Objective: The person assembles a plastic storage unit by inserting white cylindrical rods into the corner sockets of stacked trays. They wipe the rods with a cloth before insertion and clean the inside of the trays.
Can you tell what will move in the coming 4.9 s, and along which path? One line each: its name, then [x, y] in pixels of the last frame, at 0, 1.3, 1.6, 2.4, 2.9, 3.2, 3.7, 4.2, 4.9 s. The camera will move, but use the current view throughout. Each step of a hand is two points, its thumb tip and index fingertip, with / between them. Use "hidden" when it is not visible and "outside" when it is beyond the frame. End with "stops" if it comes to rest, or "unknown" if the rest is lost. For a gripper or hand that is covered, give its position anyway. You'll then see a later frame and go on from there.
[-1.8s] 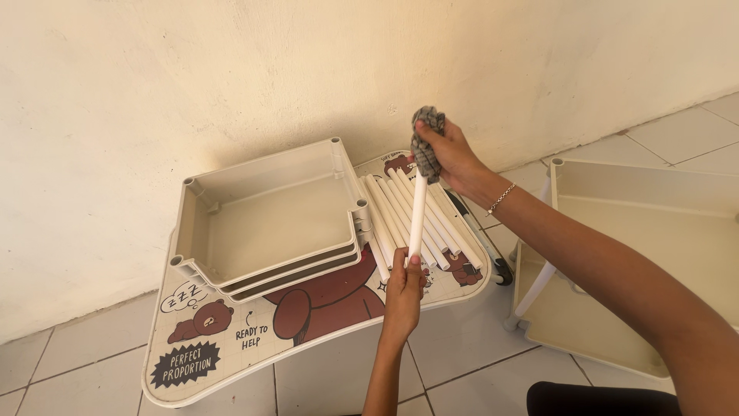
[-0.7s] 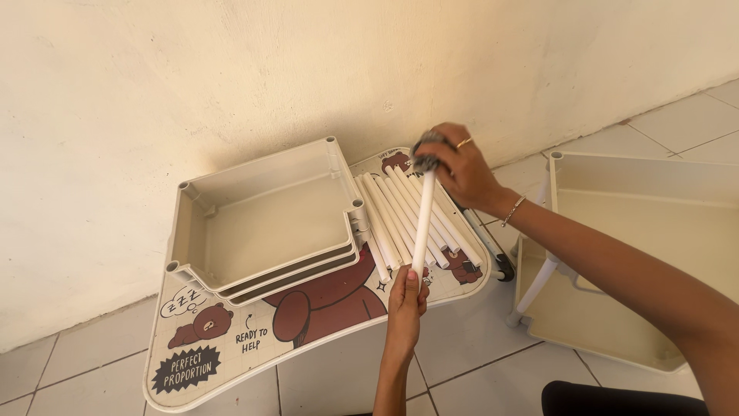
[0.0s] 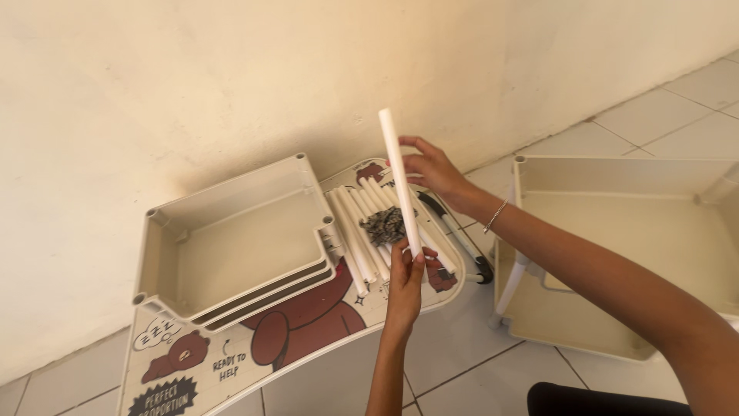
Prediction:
white plastic rod: [401, 185] [534, 159] [538, 160] [541, 158] [533, 159] [538, 155] [542, 161] [551, 160] [537, 176]
left hand: [420, 249]/[421, 237] [530, 232]/[526, 218] [536, 240]/[530, 219] [525, 244]/[521, 221] [533, 241]/[527, 222] [534, 237]/[525, 221] [533, 250]/[526, 235] stops
right hand: [404, 161]/[396, 143] [582, 111]/[534, 158] [586, 107]/[541, 157] [592, 101]/[549, 153] [575, 104]/[540, 154] [585, 103]/[547, 153] [597, 106]/[555, 159] [608, 103]/[565, 153] [588, 138]/[549, 184]

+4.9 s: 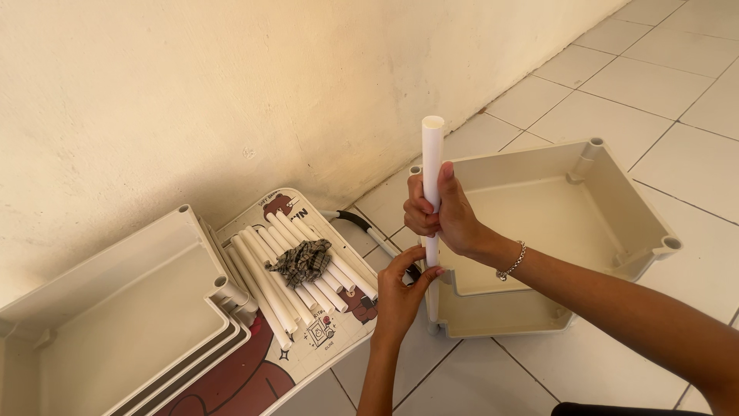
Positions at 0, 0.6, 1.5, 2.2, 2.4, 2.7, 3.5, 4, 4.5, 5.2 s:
gray checkered cloth: [301, 262] [301, 262] [291, 269] [285, 254] [297, 232] [308, 170] [277, 254] [312, 165] [276, 233] [286, 198]
white plastic rod: hidden hidden hidden [269, 221] [292, 218] [317, 226] [247, 217] [315, 247] [258, 285] [276, 194]
left hand: [445, 269]/[432, 252] [435, 279]/[416, 243] [296, 311]/[271, 307] [299, 292]/[292, 272] [307, 293]/[303, 272] [318, 299]/[324, 279] [259, 286]/[281, 291] [311, 332]/[328, 348] [241, 312]/[244, 293] [333, 263]/[335, 257]
right hand: [455, 161]/[436, 207] [450, 160]/[422, 188] [310, 291]/[282, 284] [276, 266]/[270, 255] [281, 239]/[276, 234] [298, 169]/[291, 168] [275, 264]/[264, 260] [306, 166]/[299, 160] [300, 258]/[291, 262] [284, 225]/[279, 224]

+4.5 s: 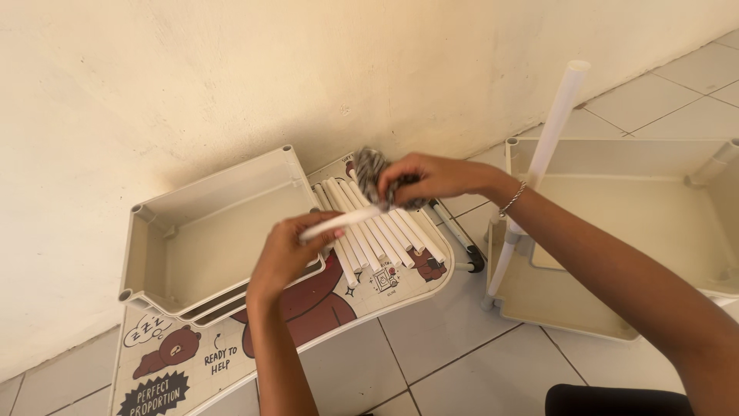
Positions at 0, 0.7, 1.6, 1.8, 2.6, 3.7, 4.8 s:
gray checkered cloth: [375, 176] [389, 145] [377, 96] [379, 93] [396, 135] [371, 188] [372, 223]
white plastic rod: [356, 216] [383, 139] [399, 174] [401, 171] [350, 204] [377, 172] [349, 192]
left hand: [340, 235]/[341, 221] [423, 210]/[423, 208] [396, 227]/[404, 256] [398, 229]/[404, 258] [360, 258]/[368, 263] [378, 228]/[389, 237] [368, 251]/[368, 243]
right hand: [395, 200]/[387, 202] [384, 169]/[381, 166] [370, 87]/[375, 86] [373, 81]/[377, 77] [384, 154]/[383, 153] [359, 202]/[354, 202] [360, 189]/[350, 178]

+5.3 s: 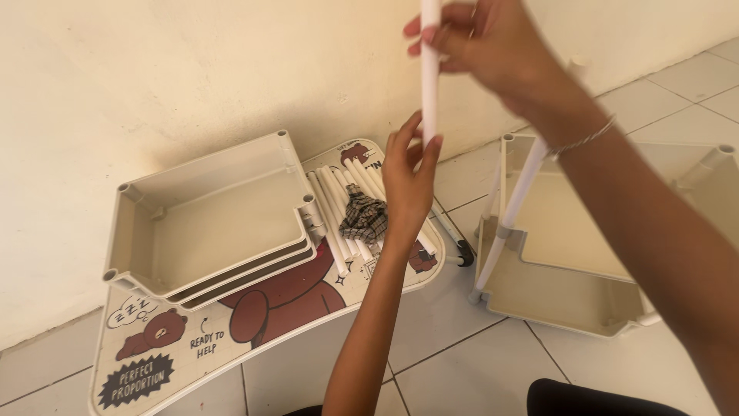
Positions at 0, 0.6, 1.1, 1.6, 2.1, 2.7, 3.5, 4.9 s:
white plastic rod: [431, 64] [545, 21] [539, 39] [530, 43] [526, 44] [524, 46] [525, 52] [535, 56]
left hand: [437, 140]/[421, 116] [522, 101]/[516, 84] [512, 123]/[509, 111] [512, 126]/[509, 113] [513, 128]/[506, 113] [512, 129]/[503, 117] [509, 131]/[500, 122] [381, 253]/[359, 241]
right hand: [427, 36]/[420, 15] outside [541, 13]/[537, 21] outside/[530, 19] outside/[536, 12] outside/[535, 16] outside/[525, 9] [378, 228]/[364, 226]

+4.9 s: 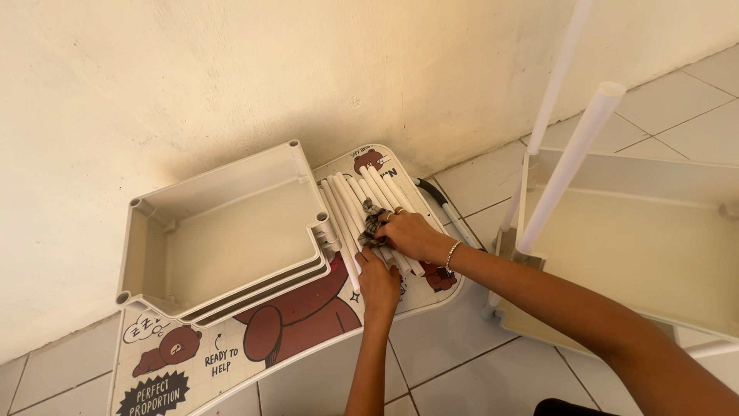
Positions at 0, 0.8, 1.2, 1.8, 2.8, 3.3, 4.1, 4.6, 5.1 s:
gray checkered cloth: [374, 225] [390, 210] [367, 212] [387, 79] [395, 147] [446, 96] [397, 172] [445, 113] [409, 146]
white plastic rod: hidden hidden [363, 170] [366, 193] [399, 194] [374, 205] [404, 196] [424, 203] [392, 213]
left hand: [393, 266]/[370, 253] [377, 247]/[366, 246] [381, 238]/[373, 232] [343, 271]/[359, 283] [388, 258]/[404, 279] [370, 266]/[389, 283] [398, 256]/[406, 272] [399, 276]/[414, 285] [375, 273]/[405, 292]
right hand: [391, 240]/[376, 238] [393, 210]/[389, 200] [360, 209]/[353, 206] [388, 68]/[384, 57] [394, 135]/[391, 130] [441, 85]/[438, 79] [393, 165]/[389, 161] [454, 102]/[452, 95] [417, 123]/[412, 122]

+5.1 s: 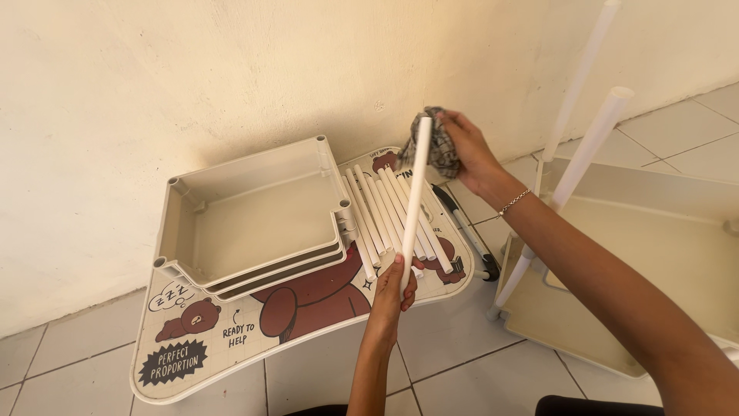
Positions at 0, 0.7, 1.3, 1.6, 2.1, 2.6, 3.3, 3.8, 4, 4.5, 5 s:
gray checkered cloth: [432, 142] [369, 238] [432, 147] [466, 140] [392, 218] [419, 147] [392, 208] stops
white plastic rod: [415, 201] [417, 199] [421, 227] [383, 212] [407, 192] [415, 228] [405, 196] [685, 168] outside outside outside
left hand: [396, 253]/[422, 274] [390, 245]/[405, 252] [404, 255]/[406, 263] [381, 243]/[401, 253] [386, 237]/[392, 240] [390, 269]/[397, 274] [432, 271]/[424, 253] [680, 260]/[666, 234] outside outside outside
right hand: [442, 120]/[437, 119] [395, 250]/[386, 244] [439, 172]/[436, 165] [481, 135]/[472, 128] [391, 224]/[385, 221] [429, 145]/[425, 143] [430, 196]/[413, 147] [707, 181]/[681, 130] outside outside outside

